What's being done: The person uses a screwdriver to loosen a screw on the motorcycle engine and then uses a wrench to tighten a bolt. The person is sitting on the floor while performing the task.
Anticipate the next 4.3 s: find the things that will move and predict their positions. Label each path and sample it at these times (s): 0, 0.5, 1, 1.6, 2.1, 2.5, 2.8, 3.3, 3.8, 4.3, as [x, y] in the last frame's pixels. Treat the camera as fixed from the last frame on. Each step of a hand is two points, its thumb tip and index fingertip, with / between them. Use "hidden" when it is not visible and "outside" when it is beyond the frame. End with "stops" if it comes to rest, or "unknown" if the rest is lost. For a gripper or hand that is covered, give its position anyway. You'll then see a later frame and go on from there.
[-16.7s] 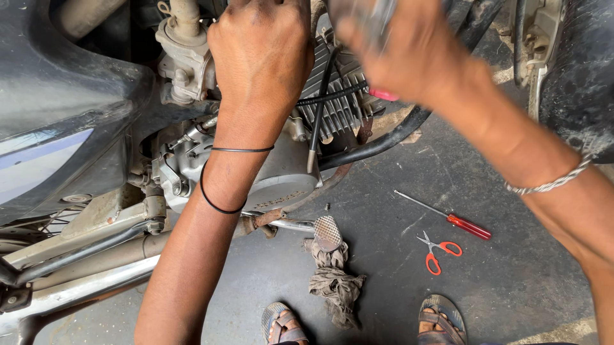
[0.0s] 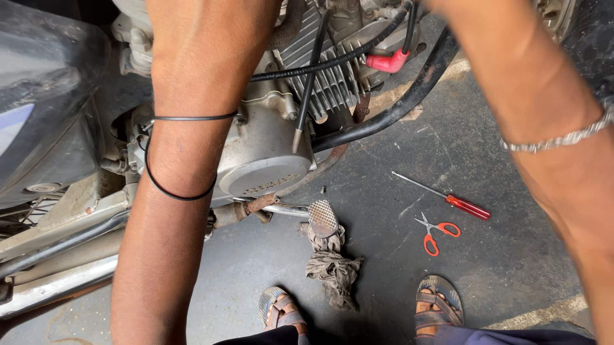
steel wrenches: hidden [377, 37] [361, 43] [340, 55] [348, 54] [354, 47] [351, 48] [349, 47] [349, 47] [360, 43]

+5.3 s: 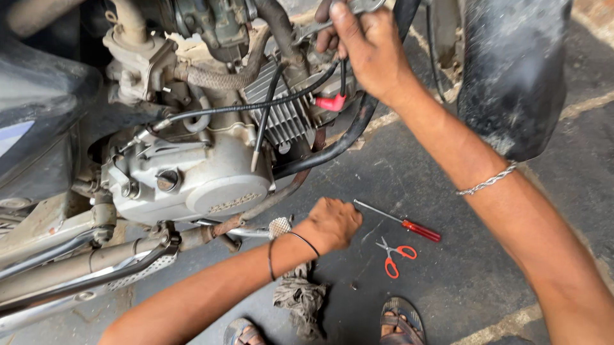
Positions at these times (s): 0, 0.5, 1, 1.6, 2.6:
left hand: [344, 231]/[349, 224] [342, 252]/[325, 238] [357, 241]/[342, 234] [325, 223]/[325, 215] [209, 72]/[183, 63]

